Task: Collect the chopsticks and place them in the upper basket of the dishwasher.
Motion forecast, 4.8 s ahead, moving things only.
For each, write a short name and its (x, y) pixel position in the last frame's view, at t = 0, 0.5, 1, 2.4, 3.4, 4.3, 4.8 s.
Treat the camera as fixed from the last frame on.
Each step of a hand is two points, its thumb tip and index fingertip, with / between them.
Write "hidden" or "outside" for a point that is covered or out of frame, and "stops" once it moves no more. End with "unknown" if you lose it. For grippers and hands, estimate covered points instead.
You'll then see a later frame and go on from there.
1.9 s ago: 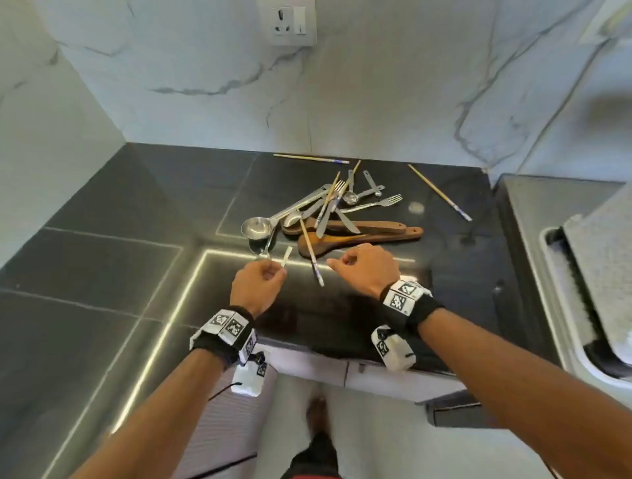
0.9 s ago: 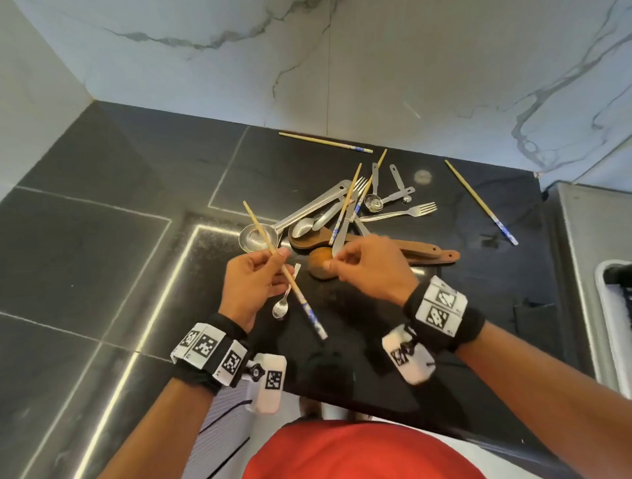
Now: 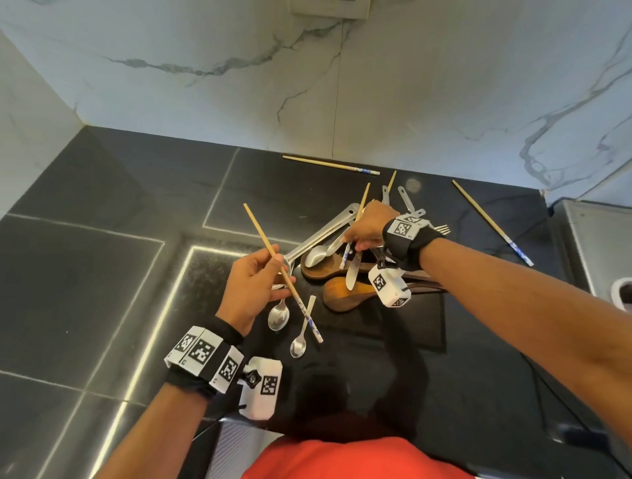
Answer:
wooden chopstick with blue-white end: (283, 273) (316, 266) (337, 262) (332, 260) (329, 259) (365, 250) (349, 260)
wooden chopstick with blue-white end: (355, 225) (323, 263) (341, 260) (332, 259) (332, 259) (367, 250) (350, 259)
wooden chopstick with blue-white end: (387, 191) (387, 191) (387, 191) (333, 258) (333, 257) (366, 249) (350, 259)
wooden chopstick with blue-white end: (493, 223) (493, 223) (493, 223) (493, 223) (493, 223) (474, 213) (360, 256)
left hand: (279, 256)/(286, 251) (313, 252)/(321, 254) (336, 250)/(340, 253) (325, 249)/(335, 249) (332, 244)/(335, 238) (369, 238)/(373, 232) (351, 247)/(357, 242)
right hand: (343, 242)/(356, 237) (336, 283)/(335, 284) (384, 237)/(387, 247) (375, 278)/(367, 269) (360, 293)/(345, 279) (484, 222)/(483, 226) (369, 268)/(364, 262)

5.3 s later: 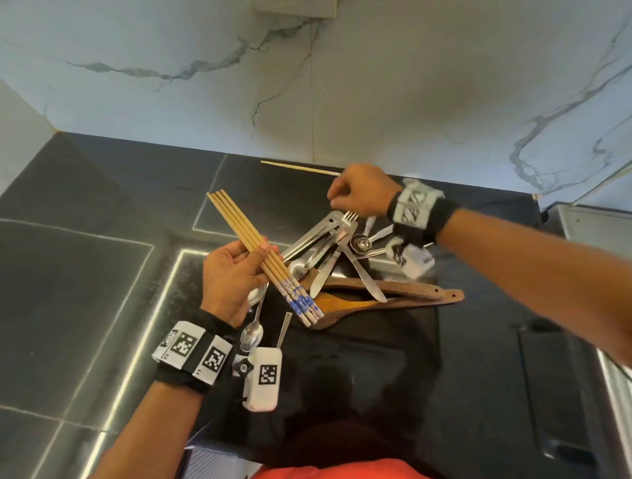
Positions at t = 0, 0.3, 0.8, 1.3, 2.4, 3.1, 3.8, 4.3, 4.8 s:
wooden chopstick with blue-white end: (258, 260) (236, 249) (254, 271) (290, 319) (334, 439) (481, 456) outside outside outside
wooden chopstick with blue-white end: (263, 258) (241, 247) (259, 267) (295, 316) (339, 436) (486, 453) outside outside outside
wooden chopstick with blue-white end: (267, 256) (245, 245) (263, 264) (299, 312) (344, 434) (490, 452) outside outside outside
wooden chopstick with blue-white end: (272, 253) (246, 240) (262, 262) (304, 319) (350, 454) (511, 476) outside outside outside
wooden chopstick with blue-white end: (310, 170) (308, 169) (274, 211) (306, 308) (352, 434) (501, 452) outside outside outside
left hand: (264, 246)/(269, 243) (241, 235)/(246, 233) (254, 253)/(259, 251) (287, 302)/(294, 294) (349, 443)/(356, 432) outside/(528, 477) outside outside outside
right hand: (330, 201)/(329, 198) (334, 183)/(338, 174) (305, 211)/(302, 203) (335, 331)/(326, 315) (353, 468)/(355, 461) outside/(544, 469) unknown

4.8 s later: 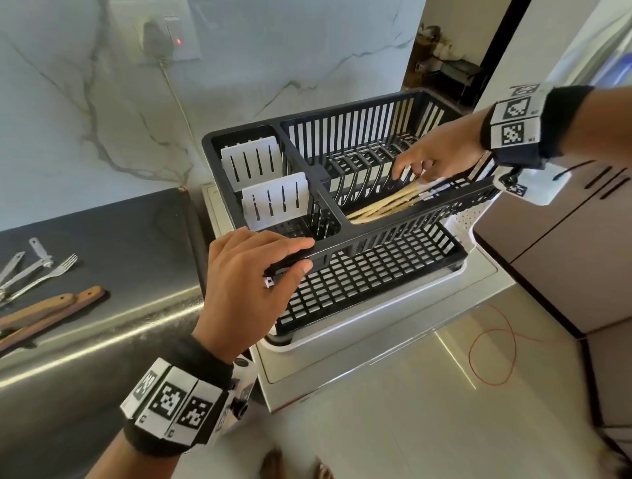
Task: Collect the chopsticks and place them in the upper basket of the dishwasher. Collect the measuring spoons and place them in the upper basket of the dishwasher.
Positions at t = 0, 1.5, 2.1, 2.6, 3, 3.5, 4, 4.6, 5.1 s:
left hand: (304, 261)/(308, 240) outside outside outside outside outside outside outside outside
right hand: (413, 181)/(396, 180) outside outside outside outside outside outside outside outside

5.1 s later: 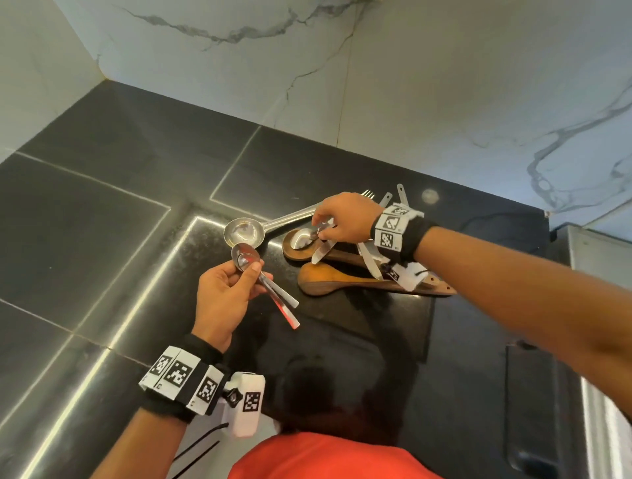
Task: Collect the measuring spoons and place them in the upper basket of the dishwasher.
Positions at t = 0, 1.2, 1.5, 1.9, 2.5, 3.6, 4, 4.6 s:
steel spoon: (268, 287) (276, 297) (264, 287) (260, 288) (323, 313) outside outside outside
small steel teaspoon: (271, 282) (280, 292) (268, 286) (263, 287) (328, 307) outside outside outside
steel spoon: (317, 231) (282, 265) (276, 283) (268, 284) (338, 300) outside outside outside
left hand: (257, 265)/(263, 262) (264, 276)/(269, 270) (265, 287)/(272, 280) (259, 288)/(268, 280) (316, 291)/(326, 285) outside outside outside
right hand: (319, 234)/(316, 226) (280, 267)/(280, 260) (276, 291)/(267, 278) (271, 297)/(260, 285) (331, 313)/(341, 268) outside outside outside

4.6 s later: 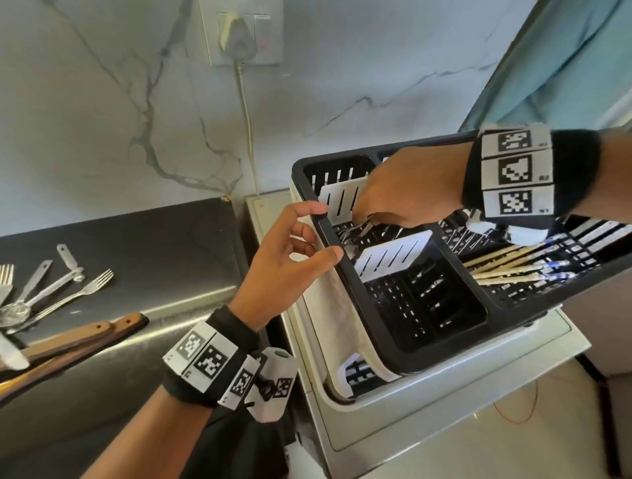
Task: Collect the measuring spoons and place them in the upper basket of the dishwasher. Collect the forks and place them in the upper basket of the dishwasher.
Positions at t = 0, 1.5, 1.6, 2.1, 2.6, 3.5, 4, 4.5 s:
small steel teaspoon: (364, 231) (382, 233) hidden hidden hidden hidden hidden hidden
steel spoon: (366, 229) (384, 231) hidden hidden hidden hidden hidden hidden
steel measuring spoon: (29, 290) (29, 290) (29, 290) (29, 290) (37, 304) outside outside outside
steel measuring spoon: (47, 290) (47, 290) (47, 290) (45, 298) (43, 305) outside outside outside
left hand: (336, 249)/(327, 207) (121, 379)/(114, 355) (73, 402)/(64, 378) outside outside outside outside outside
right hand: (363, 223)/(343, 231) (45, 235)/(46, 235) outside (11, 323)/(9, 322) (30, 306)/(29, 303) outside outside outside

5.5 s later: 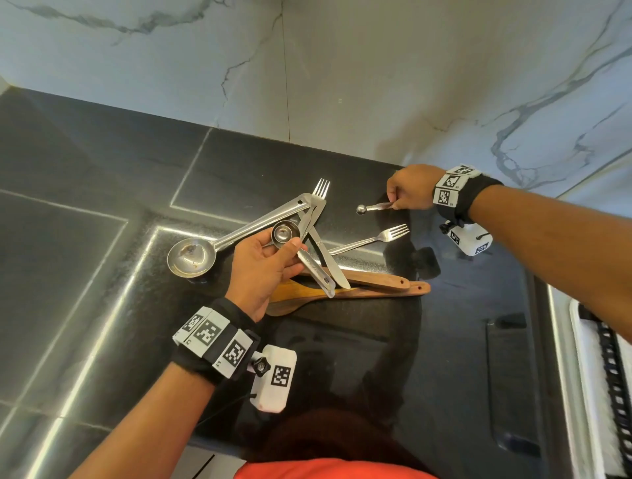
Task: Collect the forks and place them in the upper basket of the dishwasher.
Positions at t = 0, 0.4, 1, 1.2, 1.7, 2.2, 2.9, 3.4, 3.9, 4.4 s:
steel measuring spoon: (304, 259) (311, 259) (330, 280) (331, 285) (318, 289) (393, 306) outside outside outside outside
steel measuring spoon: (303, 256) (310, 256) (330, 276) (331, 281) (319, 285) (395, 302) outside outside outside outside
tiny steel measuring spoon: (378, 206) (382, 209) (330, 254) (331, 260) (323, 273) (398, 296) outside outside outside outside
left hand: (297, 241)/(296, 230) (303, 241)/(304, 231) (319, 259)/(321, 251) (319, 263)/(323, 256) (310, 267)/(311, 252) (389, 281)/(389, 267) outside outside outside outside
right hand: (394, 205)/(396, 203) (401, 210)/(401, 209) (351, 259)/(349, 257) (352, 268)/(346, 260) (331, 288)/(328, 254) (399, 315)/(389, 310) outside outside outside outside

